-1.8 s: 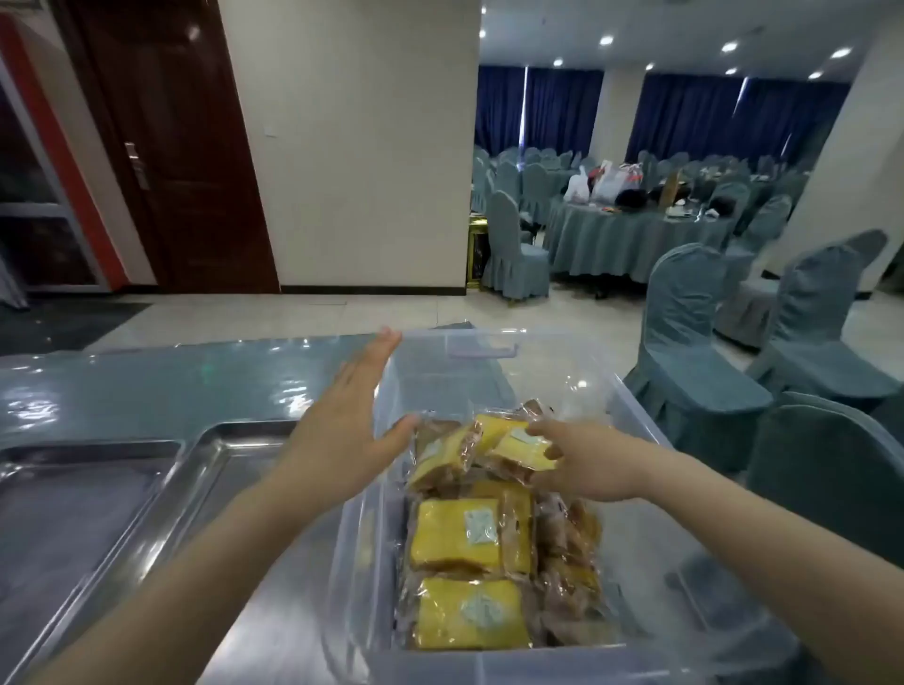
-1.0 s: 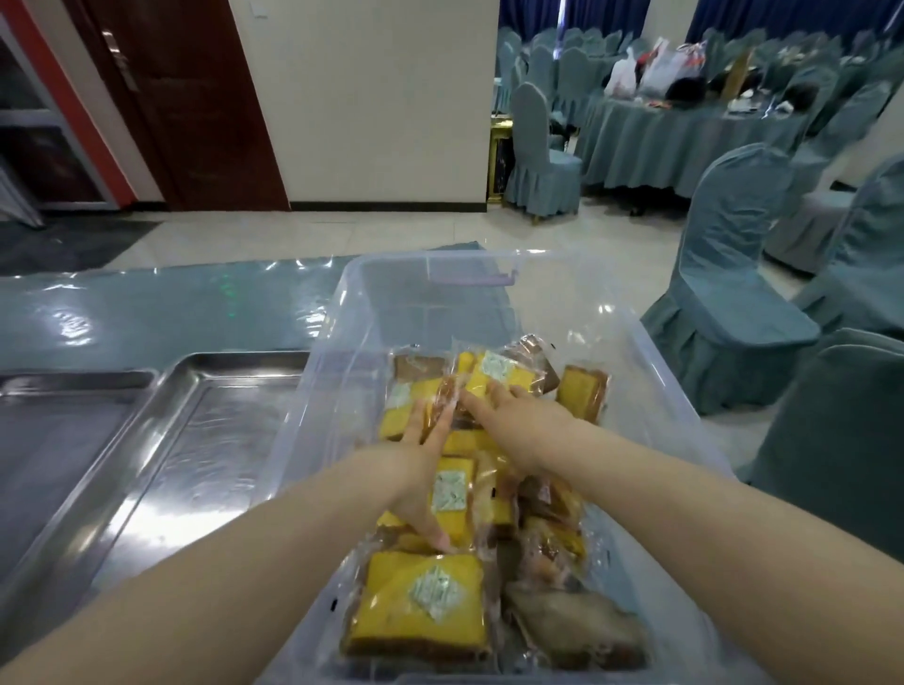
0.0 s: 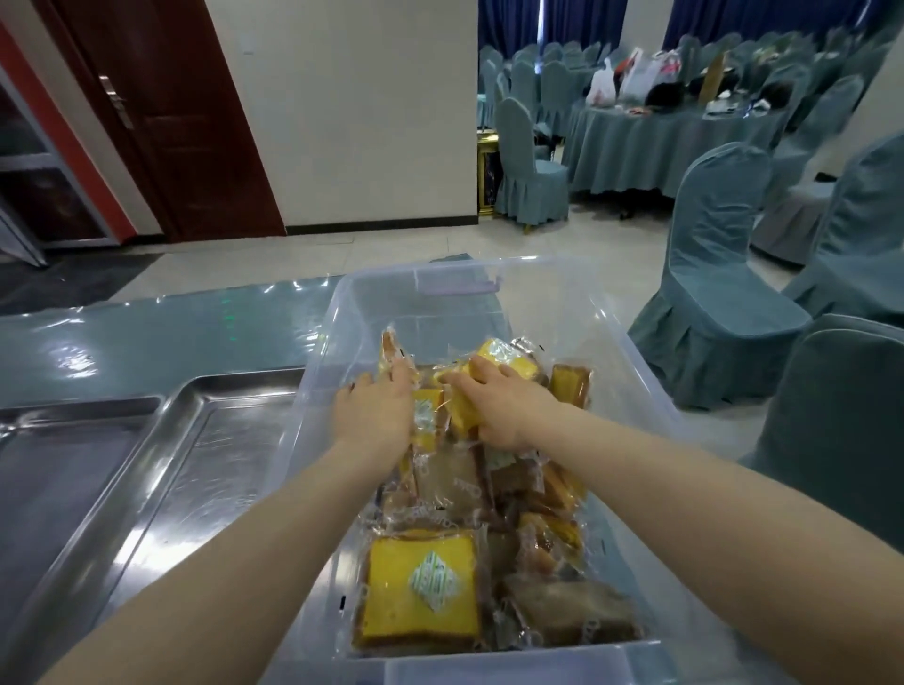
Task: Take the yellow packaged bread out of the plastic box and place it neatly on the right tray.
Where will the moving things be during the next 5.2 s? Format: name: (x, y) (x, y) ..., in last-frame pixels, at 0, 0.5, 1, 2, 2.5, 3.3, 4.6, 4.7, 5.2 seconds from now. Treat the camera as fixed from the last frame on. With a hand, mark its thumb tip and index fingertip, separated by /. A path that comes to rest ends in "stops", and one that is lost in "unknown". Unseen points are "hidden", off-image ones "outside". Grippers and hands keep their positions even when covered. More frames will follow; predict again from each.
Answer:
yellow packaged bread slice: hidden hidden hidden hidden (123, 585) (208, 447) (207, 404) stops
yellow packaged bread slice: (422, 418) (401, 373) (217, 291) (33, 598) (56, 656) (18, 505) (166, 434) (174, 437) (206, 468)
yellow packaged bread slice: (466, 404) (461, 397) (371, 301) (225, 542) (263, 535) stops
left hand: (396, 405)/(396, 361) (394, 379)/(376, 312) (253, 320)/(171, 236) (21, 627)/(13, 552) (34, 656)/(70, 581) outside/(46, 474) (99, 445)/(117, 454) (112, 457)/(126, 461) (176, 523)/(192, 481)
right hand: (483, 429)/(440, 369) (492, 415)/(439, 391) (386, 322)/(366, 278) (172, 597)/(150, 555) (128, 618)/(133, 552) (193, 483)/(193, 458) (185, 447)/(189, 423) (198, 445)/(206, 420) (224, 473)/(239, 437)

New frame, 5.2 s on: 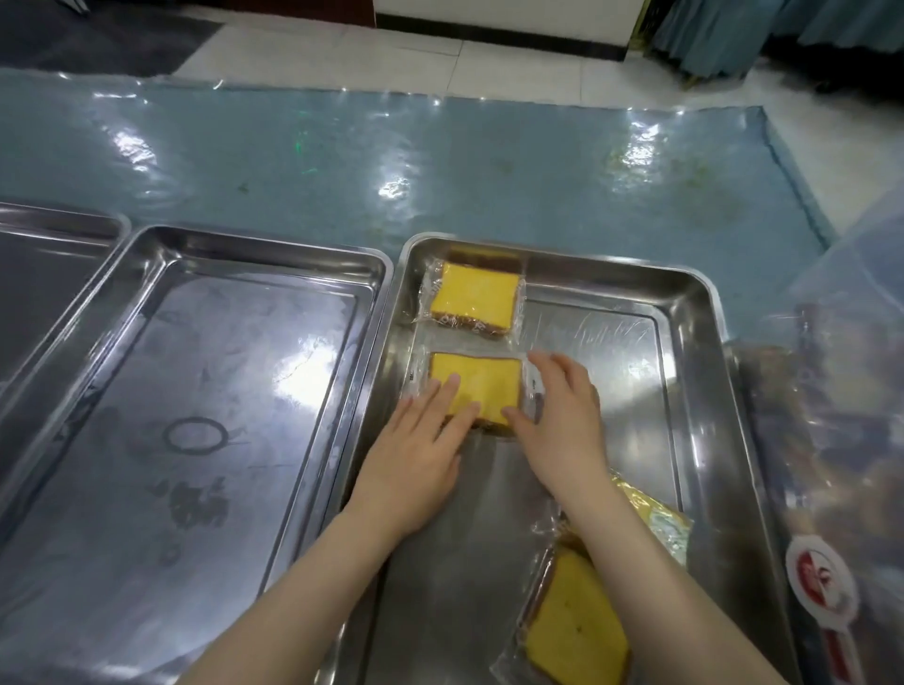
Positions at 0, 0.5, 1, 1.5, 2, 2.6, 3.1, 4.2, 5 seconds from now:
yellow packaged bread slice: (476, 388) (458, 369) (455, 369) (455, 369) (455, 369) (455, 369) (455, 369) (455, 369) (472, 373)
yellow packaged bread slice: (650, 520) (650, 520) (617, 514) (602, 398) (588, 402) (571, 310) (571, 317) (571, 317) (605, 316)
yellow packaged bread slice: (576, 621) (576, 621) (576, 621) (576, 621) (576, 621) (576, 621) (575, 616) (571, 388) (599, 397)
left hand: (449, 458)/(467, 406) (468, 435)/(453, 373) (458, 438)/(458, 383) (456, 437)/(458, 383) (456, 442)/(460, 386) (451, 443)/(459, 385) (446, 447)/(461, 389) (449, 444)/(463, 392) (507, 364)/(493, 314)
right hand: (509, 405)/(524, 356) (532, 435)/(522, 409) (592, 550)/(612, 492) (663, 399)/(667, 374) (570, 438)/(567, 412) (542, 351)/(554, 304) (592, 568)/(605, 555) (563, 418)/(572, 372) (580, 356)/(591, 320)

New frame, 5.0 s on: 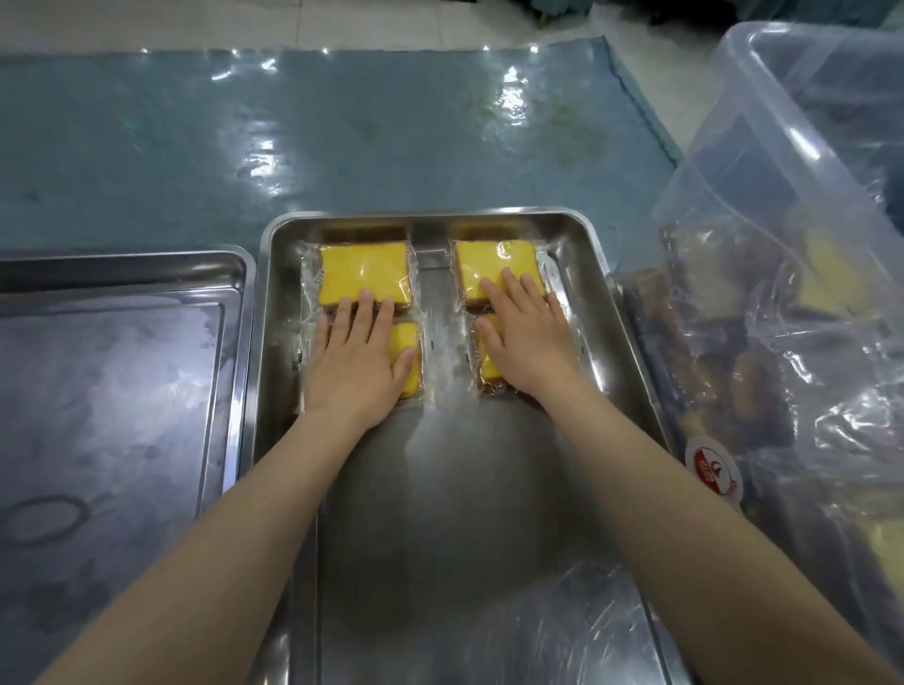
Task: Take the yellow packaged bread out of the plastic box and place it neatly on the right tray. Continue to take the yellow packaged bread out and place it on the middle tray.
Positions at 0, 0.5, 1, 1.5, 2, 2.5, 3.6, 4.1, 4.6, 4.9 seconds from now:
yellow packaged bread slice: (833, 275) (833, 275) (833, 275) (833, 275) (833, 275) (818, 284) hidden (474, 458) (365, 423) (355, 378)
yellow packaged bread slice: hidden outside outside outside outside outside outside (730, 565) (546, 443) (500, 352)
left hand: (409, 341)/(383, 291) (414, 355)/(393, 274) (559, 509)/(545, 253) unknown
right hand: (481, 316)/(486, 277) (471, 315)/(471, 266) (841, 533)/(897, 389) outside outside outside unknown

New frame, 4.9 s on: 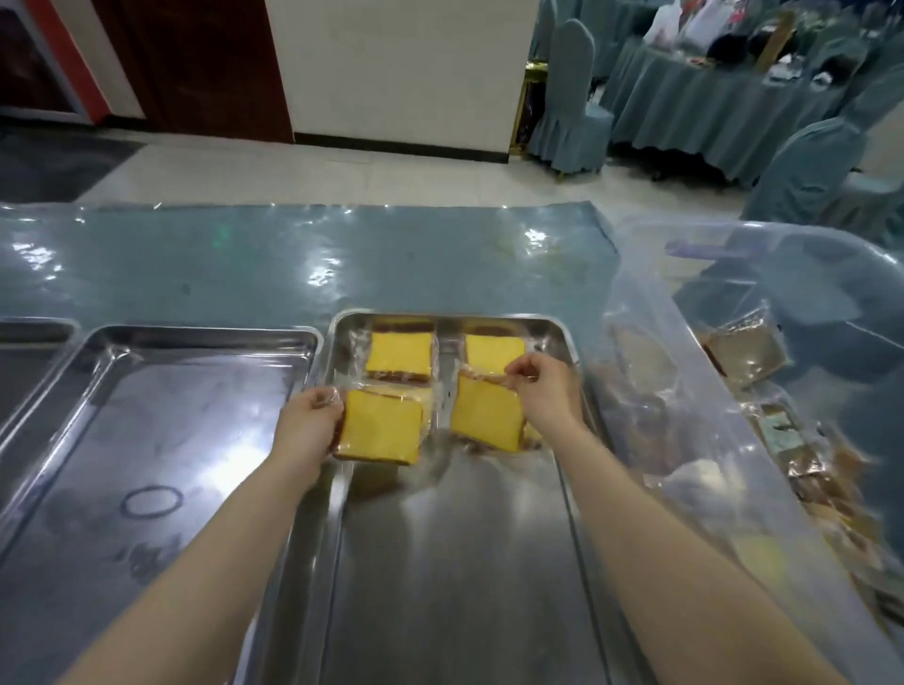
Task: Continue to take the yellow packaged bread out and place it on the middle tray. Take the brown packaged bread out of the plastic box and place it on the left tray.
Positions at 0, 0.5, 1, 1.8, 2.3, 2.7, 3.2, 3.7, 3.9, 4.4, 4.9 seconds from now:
yellow packaged bread slice: (496, 354) (496, 354) (493, 342) (235, 423) (245, 429) stops
yellow packaged bread slice: (380, 427) (404, 428) (406, 377) (80, 514) (111, 556) (123, 556) stops
yellow packaged bread slice: (487, 412) (488, 412) (481, 378) (200, 473) (221, 509) stops
brown packaged bread slice: (655, 364) (655, 364) (655, 364) (655, 364) (655, 364) (655, 364) (655, 364) (655, 364) (655, 364) (655, 364) (688, 372)
bunch of brown packaged bread: (759, 461) (759, 461) (759, 461) (759, 461) (759, 461) (759, 461) (759, 461) (737, 457) (732, 460) (756, 422) outside
left hand: (337, 403)/(343, 392) (396, 425)/(355, 377) (397, 372)/(374, 347) (50, 529)/(36, 512) (120, 588)/(140, 591) (466, 483)/(473, 444) (836, 460)/(846, 394) (822, 467)/(797, 374) (824, 471)/(796, 383) (814, 473)/(784, 387) (879, 362)/(845, 294)
right hand: (514, 382)/(504, 376) (496, 408)/(529, 382) (484, 370)/(517, 345) (175, 471)/(222, 425) (269, 477)/(277, 436) (619, 433)/(617, 408) outside/(871, 447) (716, 453)/(718, 350) (712, 460)/(701, 412) (728, 414)/(723, 372) (846, 420)/(817, 374)

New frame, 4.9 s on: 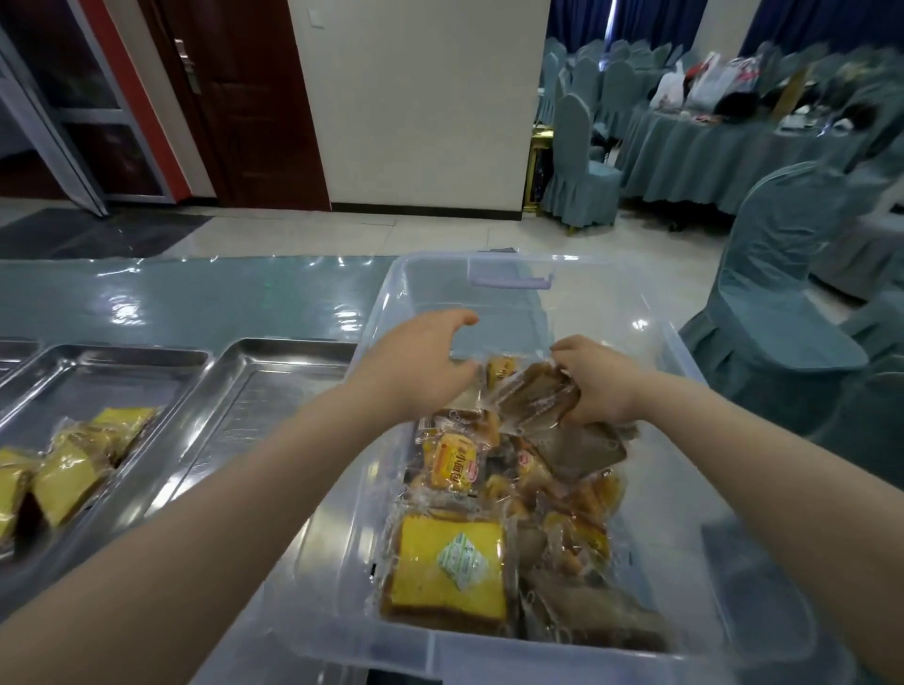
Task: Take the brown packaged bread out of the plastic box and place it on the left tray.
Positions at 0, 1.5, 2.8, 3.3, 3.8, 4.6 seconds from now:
brown packaged bread slice: (466, 384) (390, 233) outside outside stops
bunch of brown packaged bread: (557, 419) (496, 359) outside outside outside outside
left hand: (479, 354)/(476, 301) (402, 274)/(381, 207) outside outside outside (129, 473)/(138, 410)
right hand: (557, 423)/(547, 382) (496, 353)/(488, 314) outside outside outside (334, 487)/(318, 463)

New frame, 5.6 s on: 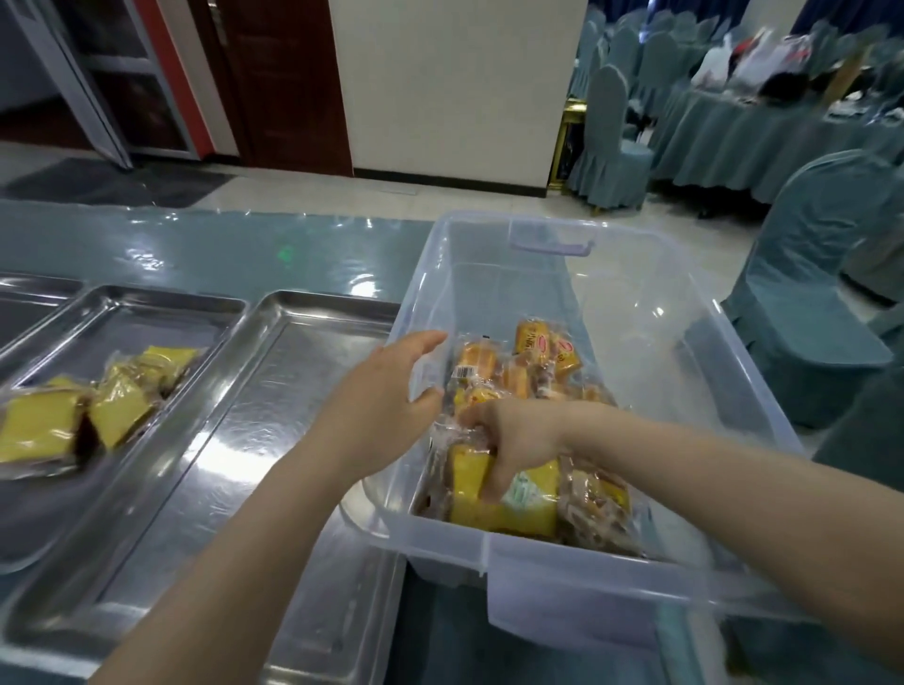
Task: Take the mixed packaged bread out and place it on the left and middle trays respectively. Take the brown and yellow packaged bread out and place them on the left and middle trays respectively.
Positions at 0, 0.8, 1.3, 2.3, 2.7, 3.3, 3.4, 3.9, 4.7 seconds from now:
brown packaged bread slice: hidden (472, 340) (266, 281) outside outside outside outside hidden hidden
pair of yellow packaged bread slices: (504, 493) (547, 377) (419, 307) (55, 418) (47, 421) (40, 415) (40, 415) (40, 415) hidden
left hand: (439, 378)/(446, 319) (447, 367)/(435, 306) (251, 295)/(250, 288) outside outside outside outside (291, 397)/(298, 338) (478, 382)/(484, 321)
right hand: (478, 498)/(459, 427) (555, 357)/(531, 317) (412, 282)/(422, 233) (31, 388)/(68, 397) (23, 399)/(54, 361) (68, 398)/(50, 376) (100, 401)/(70, 376) (529, 446)/(529, 385) (540, 546)/(479, 450)

